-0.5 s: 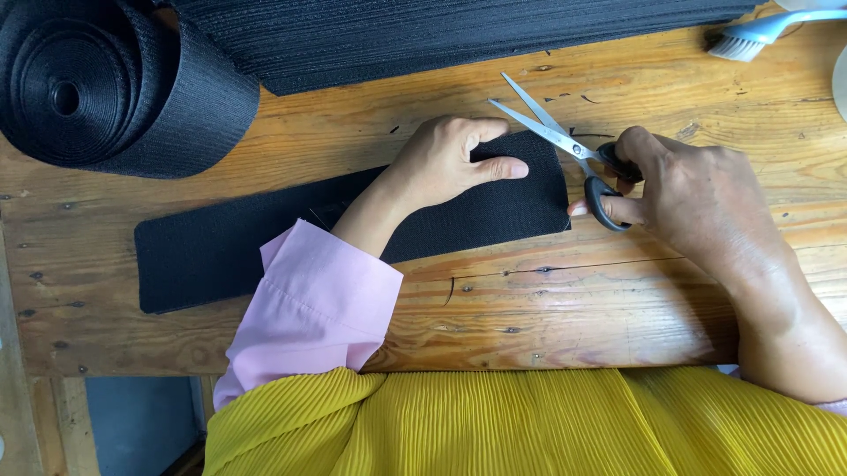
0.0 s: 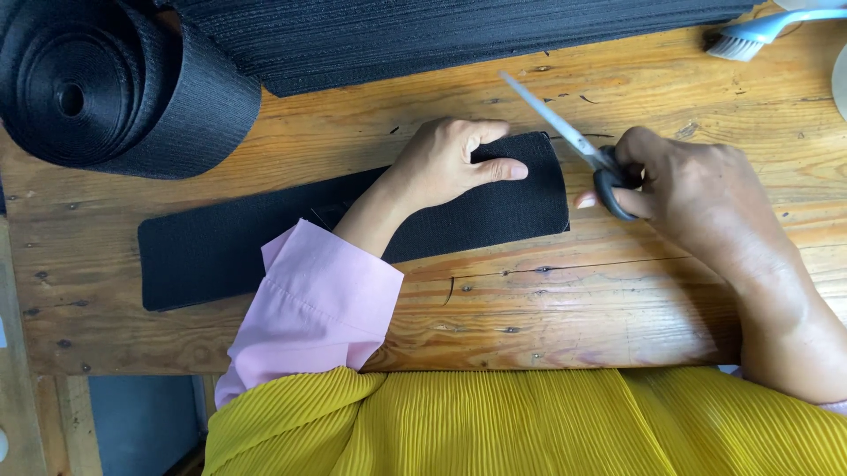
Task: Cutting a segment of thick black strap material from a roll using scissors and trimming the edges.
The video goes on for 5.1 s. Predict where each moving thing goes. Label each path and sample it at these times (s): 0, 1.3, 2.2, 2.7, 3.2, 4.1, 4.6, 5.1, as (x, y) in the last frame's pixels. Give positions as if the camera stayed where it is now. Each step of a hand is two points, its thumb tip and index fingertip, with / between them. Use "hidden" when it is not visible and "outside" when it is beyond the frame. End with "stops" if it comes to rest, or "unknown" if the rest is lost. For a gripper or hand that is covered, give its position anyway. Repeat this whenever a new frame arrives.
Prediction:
black-handled scissors: (589, 152) (574, 168) (575, 167) (569, 164) stops
left hand: (527, 172)/(471, 157) (523, 172)/(505, 161) (522, 172)/(518, 149) (523, 170)/(481, 162) (523, 171)/(508, 157) (523, 170)/(472, 158) stops
right hand: (598, 192)/(633, 167) (584, 224)/(607, 176) (577, 228)/(601, 171) (567, 228)/(585, 163) (566, 228)/(601, 168) (560, 230)/(598, 167) (559, 231)/(613, 183) (559, 230)/(615, 180)

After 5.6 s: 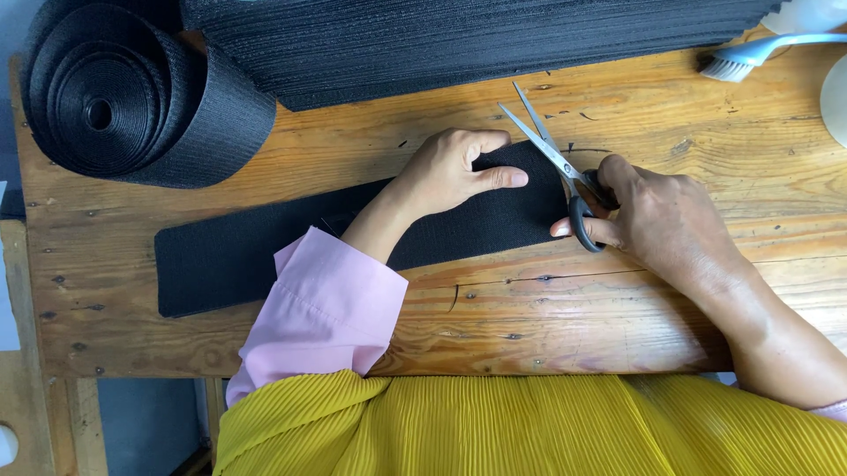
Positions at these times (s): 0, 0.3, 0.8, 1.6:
left hand: (526, 178)/(475, 166) (527, 182)/(505, 167) (526, 182)/(479, 170) (526, 185)/(531, 153)

